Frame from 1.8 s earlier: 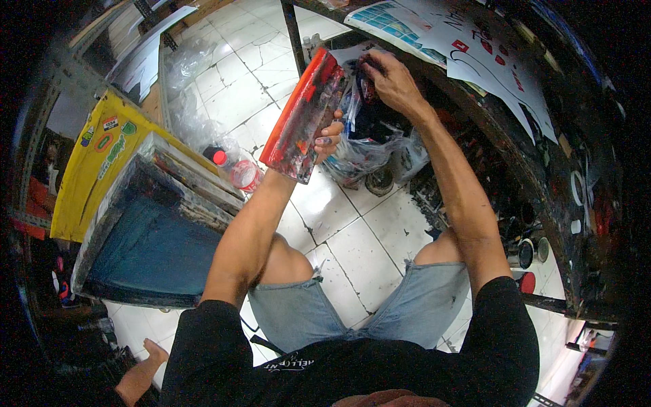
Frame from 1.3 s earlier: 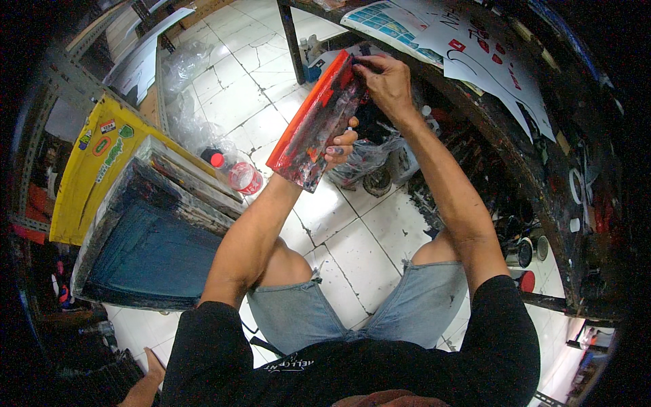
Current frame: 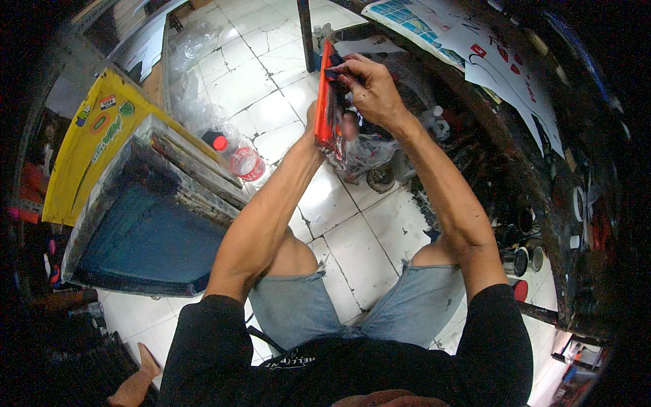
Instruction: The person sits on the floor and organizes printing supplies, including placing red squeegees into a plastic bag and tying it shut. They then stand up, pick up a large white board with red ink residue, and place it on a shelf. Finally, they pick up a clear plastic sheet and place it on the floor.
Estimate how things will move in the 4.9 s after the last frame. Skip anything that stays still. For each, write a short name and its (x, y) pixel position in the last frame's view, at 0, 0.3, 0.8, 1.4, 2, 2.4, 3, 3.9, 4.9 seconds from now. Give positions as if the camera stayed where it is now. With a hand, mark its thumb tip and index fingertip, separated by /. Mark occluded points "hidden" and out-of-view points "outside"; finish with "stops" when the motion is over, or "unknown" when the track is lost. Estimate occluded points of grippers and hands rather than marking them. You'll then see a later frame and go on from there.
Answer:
ink-stained squeegee with red-orange blade: (329, 100) (313, 96) (287, 93) (295, 95) (311, 94) (313, 88) (352, 99) (281, 81) (313, 94)
small dark blue cloth scrap: (336, 69) (318, 84) (314, 98) (340, 77) (339, 89) (386, 53) (384, 54) (339, 99) (354, 80)
left hand: (323, 84)/(347, 101) (305, 80)/(323, 77) (273, 85)/(293, 81) (270, 95)/(284, 86) (286, 89)/(305, 86) (301, 75)/(291, 85) (348, 88)/(332, 86) (260, 71)/(256, 81) (286, 85)/(300, 82)
right hand: (343, 77)/(332, 69) (327, 90)/(316, 87) (323, 106)/(313, 105) (344, 78)/(343, 70) (341, 89)/(342, 85) (386, 56)/(389, 51) (386, 59)/(384, 47) (356, 120)/(345, 109) (357, 84)/(358, 78)

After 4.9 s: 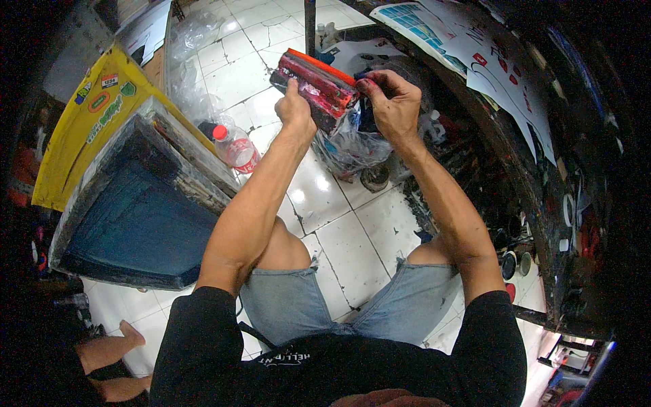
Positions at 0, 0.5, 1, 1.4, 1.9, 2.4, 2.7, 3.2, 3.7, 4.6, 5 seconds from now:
ink-stained squeegee with red-orange blade: (316, 90) (314, 88) (339, 101) (338, 108) (339, 107) (337, 107) (321, 100) (320, 100) (320, 95) (278, 93) (286, 93)
small dark blue cloth scrap: (361, 78) (406, 62) (404, 57) (385, 73) (366, 79) (356, 84) (376, 68) (338, 89) (339, 101) (387, 103) hidden
left hand: (290, 78)/(304, 77) (322, 81)/(348, 94) (344, 89)/(378, 120) (348, 91)/(377, 120) (337, 83)/(367, 103) (335, 90)/(355, 104) (331, 87)/(350, 102) (327, 84)/(346, 89) (310, 80)/(328, 92) (260, 80)/(276, 93) (267, 80)/(282, 93)
right hand: (364, 82)/(365, 76) (406, 67)/(409, 60) (407, 68)/(410, 56) (391, 84)/(386, 73) (371, 87)/(369, 79) (360, 94)/(355, 84) (380, 79)/(377, 70) (348, 98)/(342, 78) (358, 112)/(342, 98) (389, 106)/(389, 90) (396, 98)/(401, 88)

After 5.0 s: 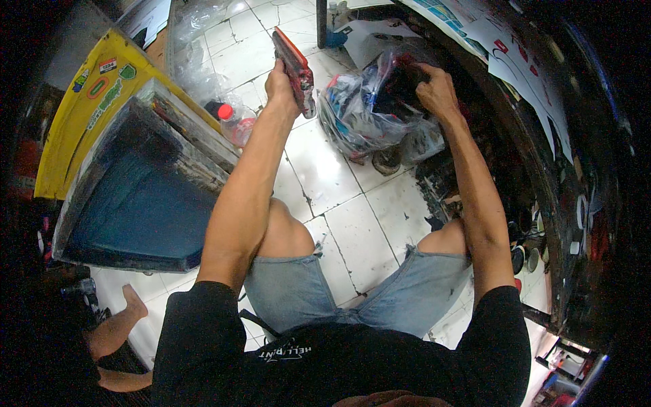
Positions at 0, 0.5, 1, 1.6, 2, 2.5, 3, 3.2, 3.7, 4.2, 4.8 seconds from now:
ink-stained squeegee with red-orange blade: (295, 71) (273, 69) (271, 65) (288, 67) (304, 71) (363, 92) (346, 75) (333, 70) (350, 74) (360, 91) (359, 97)
clear plastic bag of used rags: (376, 106) (376, 106) (376, 94) (365, 100) (374, 99) (392, 128) stops
black rag with dangling strip: hidden hidden hidden hidden hidden hidden hidden hidden hidden (439, 48) (423, 54)
left hand: (274, 58)/(291, 71) (288, 55)/(302, 62) (280, 54)/(305, 58) (299, 60)/(324, 66) (321, 63)/(348, 71) (370, 82)/(410, 117) (344, 70)/(387, 86) (331, 66)/(375, 80) (354, 66)/(401, 91) (377, 75)/(420, 111) (371, 79)/(413, 111)
right hand: (411, 79)/(416, 69) (383, 172)/(397, 157) (384, 103)/(399, 89) (389, 102)/(389, 95) (408, 101)/(419, 96) (425, 81)/(415, 80) (472, 174)/(478, 151) unknown

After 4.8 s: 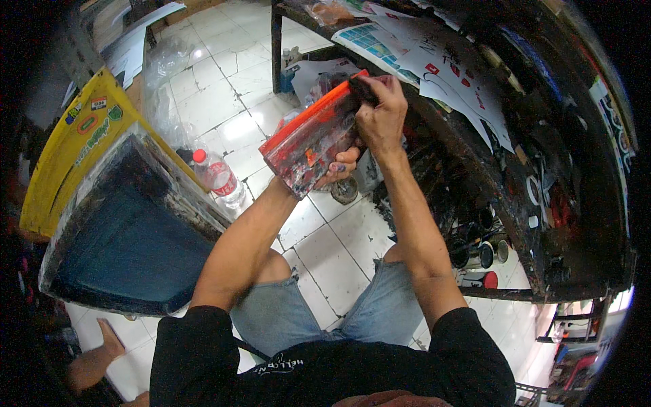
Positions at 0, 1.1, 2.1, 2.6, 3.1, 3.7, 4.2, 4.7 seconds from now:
ink-stained squeegee with red-orange blade: (315, 133) (305, 119) (288, 115) (304, 122) (300, 126) (289, 106) (301, 107) (315, 113)
black rag with dangling strip: (364, 91) (307, 153) (356, 121) (352, 56) (324, 91) (295, 146) (382, 60) (346, 52)
left hand: (323, 117)/(359, 139) (288, 112)/(333, 108) (285, 104)/(321, 107) (304, 106)/(341, 126) (298, 101)/(331, 109) (286, 100)/(300, 101) (284, 89)/(286, 100) (308, 96)/(299, 99)
right hand: (373, 99)/(365, 75) (320, 166)/(303, 149) (343, 125)/(343, 108) (354, 66)/(346, 48) (340, 97)/(322, 79) (308, 149)/(287, 134) (367, 59)/(373, 50) (341, 75)/(336, 54)

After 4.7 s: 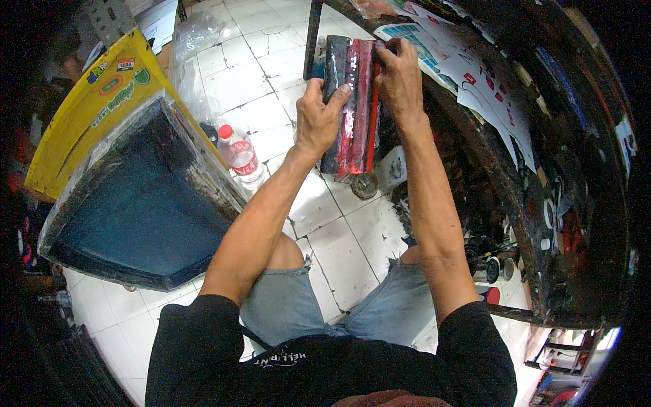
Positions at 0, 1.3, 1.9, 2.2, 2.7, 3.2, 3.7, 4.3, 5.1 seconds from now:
ink-stained squeegee with red-orange blade: (351, 105) (357, 111) (345, 104) (340, 103) (322, 96) (287, 94) (328, 108) (294, 96) (320, 104)
black rag with dangling strip: (389, 49) (395, 68) (382, 79) (379, 90) (366, 117) (374, 127) (379, 129) (396, 122) (386, 69)
left hand: (346, 87)/(336, 88) (348, 91)/(341, 95) (335, 82)/(327, 89) (330, 81)/(323, 90) (304, 77)/(301, 89) (259, 78)/(270, 86) (302, 93)/(311, 97) (301, 86)/(328, 96) (328, 94)/(361, 116)
right hand: (380, 70)/(378, 49) (385, 60)/(382, 61) (370, 74)/(368, 76) (363, 83)/(362, 87) (355, 111)/(353, 118) (363, 119)/(361, 121) (369, 119)/(372, 116) (389, 121)/(394, 111) (385, 76)/(385, 59)

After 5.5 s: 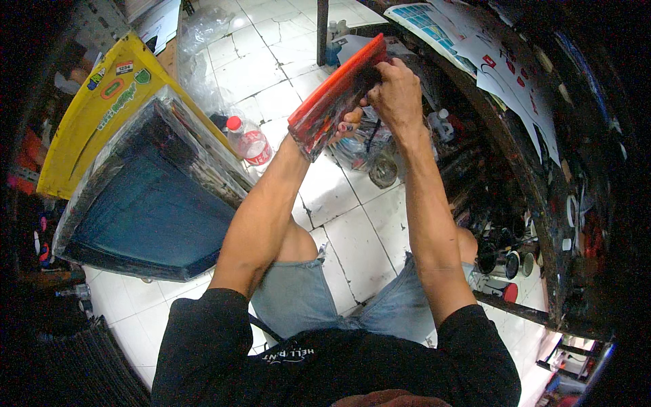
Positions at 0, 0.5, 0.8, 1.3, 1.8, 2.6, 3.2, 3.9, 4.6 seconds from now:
ink-stained squeegee with red-orange blade: (337, 97) (327, 90) (295, 80) (304, 80) (333, 89) (486, 208) (490, 208) (494, 212) hidden
black rag with dangling strip: (374, 75) (345, 107) (348, 105) (409, 20) hidden hidden hidden hidden hidden
left hand: (337, 81)/(368, 93) (318, 71)/(333, 82) (283, 66)/(300, 78) (288, 66)/(307, 76) (297, 70)/(317, 75) (416, 138)/(411, 132) (402, 131)/(395, 123) (397, 125)/(390, 117) (379, 113)/(370, 107)
right hand: (373, 88)/(379, 77) (339, 108)/(338, 97) (344, 108)/(340, 95) (403, 18)/(409, 3) (386, 76)/(386, 79) (469, 242)/(475, 235) (483, 214)/(489, 211) (486, 221)/(493, 222) (498, 212)/(499, 207)

